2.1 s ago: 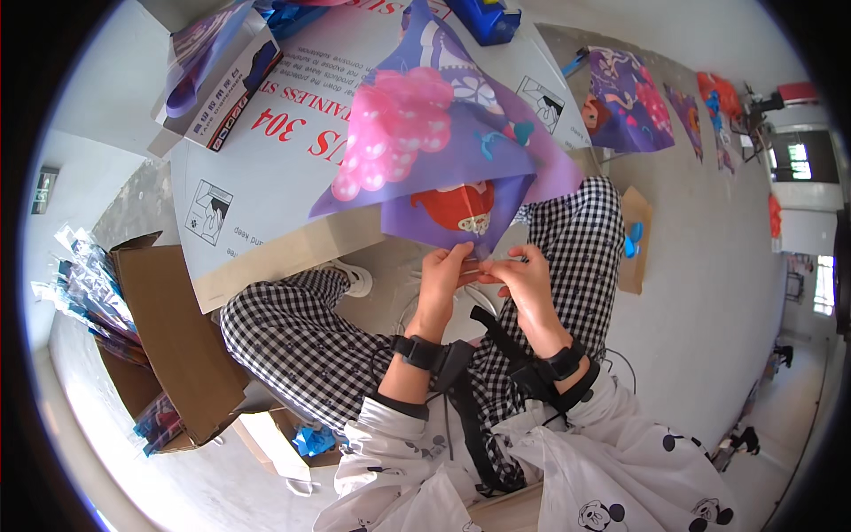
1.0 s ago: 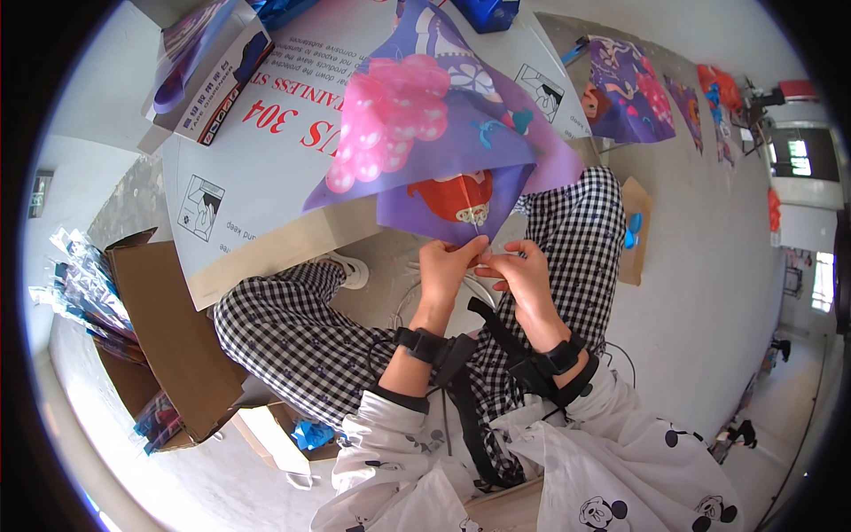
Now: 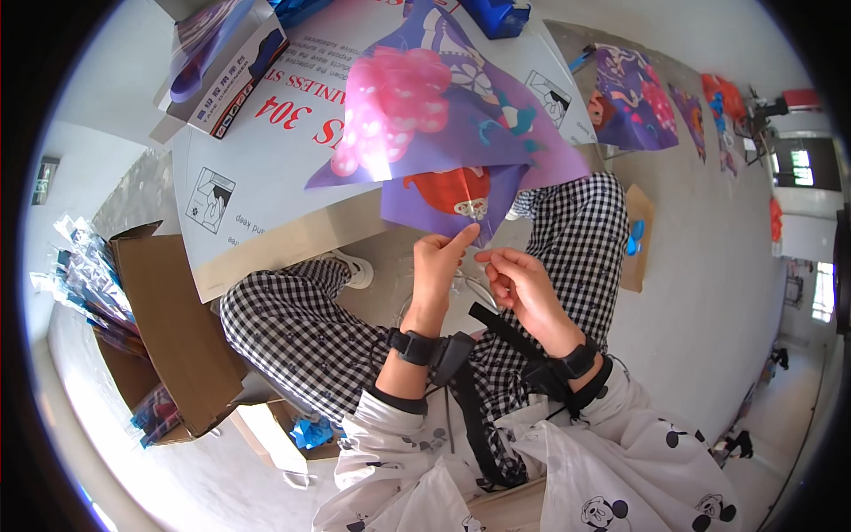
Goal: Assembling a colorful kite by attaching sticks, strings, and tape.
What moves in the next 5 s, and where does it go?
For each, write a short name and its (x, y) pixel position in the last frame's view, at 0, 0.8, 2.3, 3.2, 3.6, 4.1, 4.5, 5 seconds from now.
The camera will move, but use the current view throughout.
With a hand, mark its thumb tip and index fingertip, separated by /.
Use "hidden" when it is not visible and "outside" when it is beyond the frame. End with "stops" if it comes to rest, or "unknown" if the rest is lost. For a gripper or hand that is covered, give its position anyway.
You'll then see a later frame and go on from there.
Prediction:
purple princess kite sheet: (447, 106) (449, 109) (384, 120) (422, 225) (381, 205) (400, 224) (410, 175) (398, 147)
left hand: (474, 225)/(460, 255) (469, 223)/(469, 243) (250, 202)/(251, 198) outside outside (406, 32)/(410, 29) outside (331, 32)/outside
right hand: (495, 256)/(477, 260) (488, 232)/(481, 248) (444, 266)/(445, 230) (471, 205)/(459, 152) (524, 175)/(457, 177) (497, 101)/(456, 84) (533, 160)/(491, 140) (557, 91)/(558, 75)

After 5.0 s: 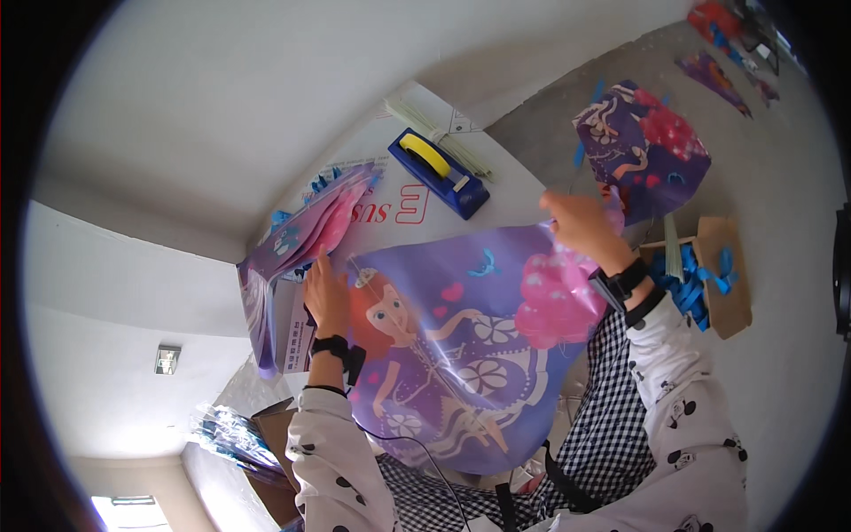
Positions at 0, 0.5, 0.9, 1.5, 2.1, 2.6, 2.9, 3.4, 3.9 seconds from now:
thin white kite rod: hidden hidden (495, 163) (571, 219) (501, 245) (495, 253) (497, 253) (495, 259) (490, 261)
thin white kite rod: hidden hidden (492, 164) (569, 220) (499, 247) (492, 254) (495, 254) (493, 261) (488, 263)
small white and navy printed box: (295, 332) (295, 332) (295, 332) (303, 315) (309, 314) (311, 322) stops
left hand: (348, 277)/(326, 251) (455, 359)/(435, 328) (448, 343)/(429, 312) (311, 339)/(300, 326) (317, 330)/(314, 328) (323, 311)/(319, 298) (322, 296)/(319, 286) (324, 292)/(321, 285) (330, 289)/(327, 285)
right hand: (551, 232)/(545, 213) (499, 178)/(506, 166) (521, 177)/(522, 177) (590, 342)/(591, 344) (549, 361)/(553, 359) stops

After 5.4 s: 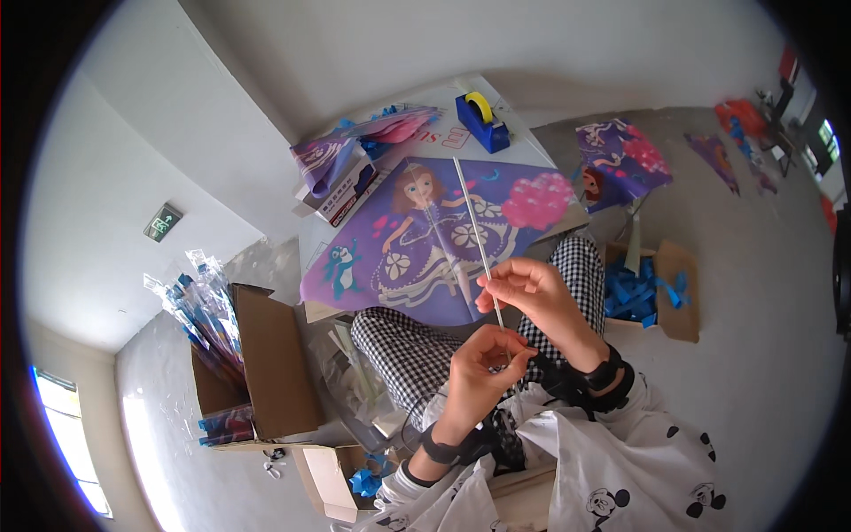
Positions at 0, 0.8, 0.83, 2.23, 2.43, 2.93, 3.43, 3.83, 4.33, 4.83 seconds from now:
thin white kite rod: (480, 246) (559, 225) (575, 218) (536, 350) (537, 351) (547, 345) (553, 341) (554, 332) (551, 331) (535, 330)
thin white kite rod: (477, 246) (557, 225) (573, 218) (544, 348) (544, 349) (550, 345) (556, 340) (556, 331) (554, 329) (537, 327)
left hand: (521, 353)/(520, 349) (490, 339)/(486, 334) (482, 337)/(477, 332) (446, 334)/(443, 321) (445, 335)/(442, 321) (446, 336)/(442, 325) (452, 336)/(419, 332) (450, 336)/(418, 323) (454, 318)/(429, 307) (479, 322)/(461, 312)
right hand: (491, 284)/(479, 281) (562, 235)/(553, 236) (584, 224)/(575, 225) (554, 357)/(558, 355) (553, 357)/(557, 355) (563, 351)/(566, 347) (572, 347)/(572, 341) (572, 335)/(573, 329) (567, 336)/(569, 331) (547, 330)/(551, 327)

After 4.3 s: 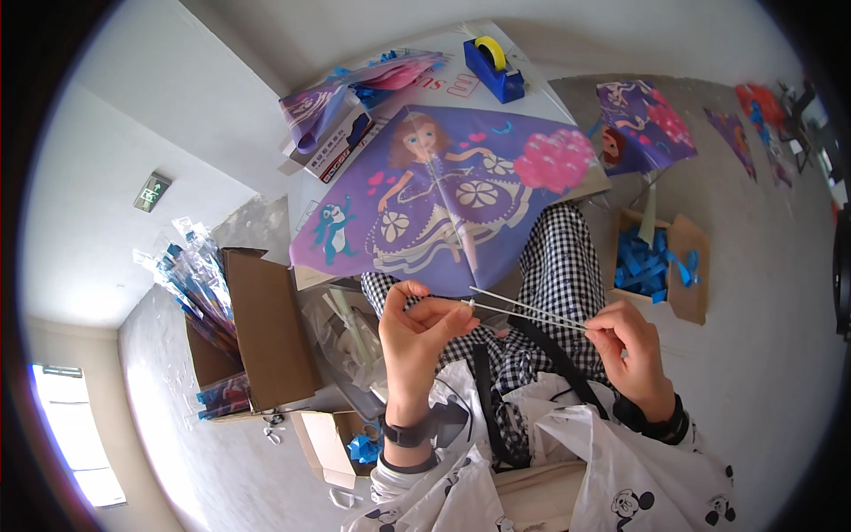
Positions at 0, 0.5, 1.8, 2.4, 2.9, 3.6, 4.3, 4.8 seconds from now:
thin white kite rod: (574, 327) (553, 318) (570, 345) (570, 345) (571, 344) (570, 353) (560, 335) (571, 282)
thin white kite rod: (577, 322) (555, 316) (570, 339) (571, 339) (573, 338) (570, 345) (561, 329) (572, 283)
left hand: (461, 305)/(431, 289) (488, 305)/(468, 291) (458, 301)/(466, 295) (457, 309)/(459, 303) (462, 313)/(461, 308) (466, 325)/(461, 316) (457, 320)/(449, 314) (448, 289)/(446, 277)
right hand: (591, 331)/(595, 327) (567, 319)/(571, 317) (575, 345)/(579, 341) (578, 346)/(580, 342) (579, 344)/(583, 340) (579, 350)/(581, 350) (566, 335)/(569, 335) (575, 279)/(580, 282)

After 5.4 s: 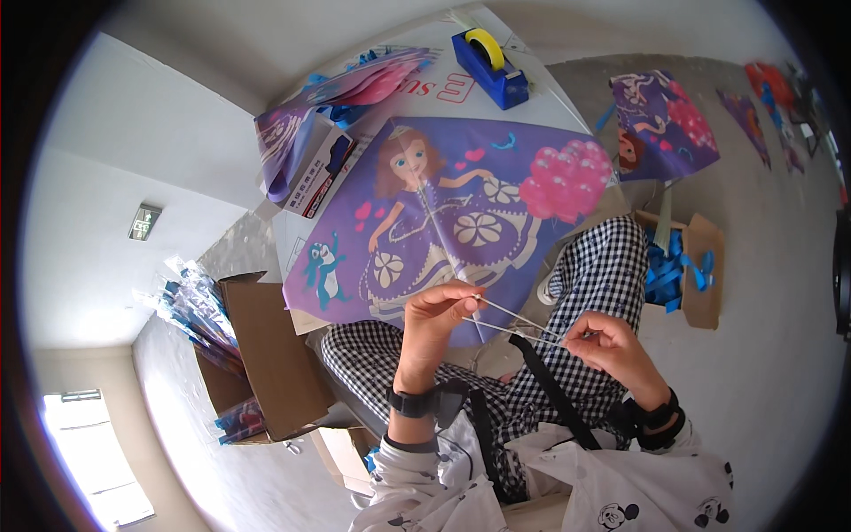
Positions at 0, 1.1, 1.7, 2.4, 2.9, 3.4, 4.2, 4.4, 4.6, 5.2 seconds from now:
purple princess kite sheet: (441, 226) (441, 226) (445, 214) (440, 212) (443, 207) (445, 209) (450, 209) (450, 209) (450, 209) (446, 218)
thin white kite rod: (561, 343) (495, 157) (533, 146) (535, 140) (538, 141) (535, 141) (536, 142) (536, 137) (537, 137) (532, 143)
thin white kite rod: (562, 336) (438, 226) (426, 226) stops
left hand: (474, 303)/(477, 290) (389, 206)/(398, 206) (471, 155)/(463, 134) (479, 154)/(476, 133) stops
right hand: (569, 345)/(572, 346) (486, 160)/(489, 163) (515, 144)/(513, 141) (510, 142)/(513, 136) (505, 142)/(509, 135) (519, 144)/(523, 136) unknown

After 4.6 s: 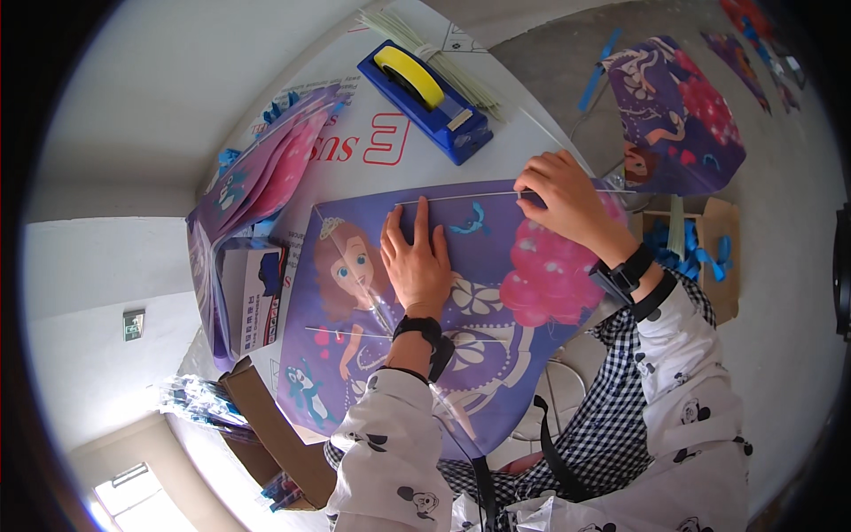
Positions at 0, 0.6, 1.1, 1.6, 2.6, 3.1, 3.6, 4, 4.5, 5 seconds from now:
purple princess kite sheet: (419, 306) (415, 321) (416, 336) (418, 336) (422, 333) (420, 334) (436, 328) (436, 335) (432, 348) (432, 348)
thin white kite rod: (512, 193) (507, 205) (500, 224) (505, 222) (502, 221) (499, 225) (507, 223) (503, 225) (509, 240) (510, 240)
left hand: (436, 228)/(424, 201) (427, 241)/(415, 212) (415, 260)/(405, 230) (414, 259)/(409, 229) (416, 259)/(410, 229) (416, 258)/(410, 228) (414, 259)/(408, 230) (412, 259)/(397, 228) (412, 271)/(398, 238) (413, 270)/(402, 239)
right hand: (525, 199)/(527, 191) (542, 206)/(541, 202) (536, 222)/(529, 220) (543, 222)/(535, 217) (512, 228)/(515, 221) (506, 231)/(509, 225) (504, 234)/(500, 215) (506, 248)/(499, 237) (526, 240)/(523, 228) (527, 238)/(527, 233)

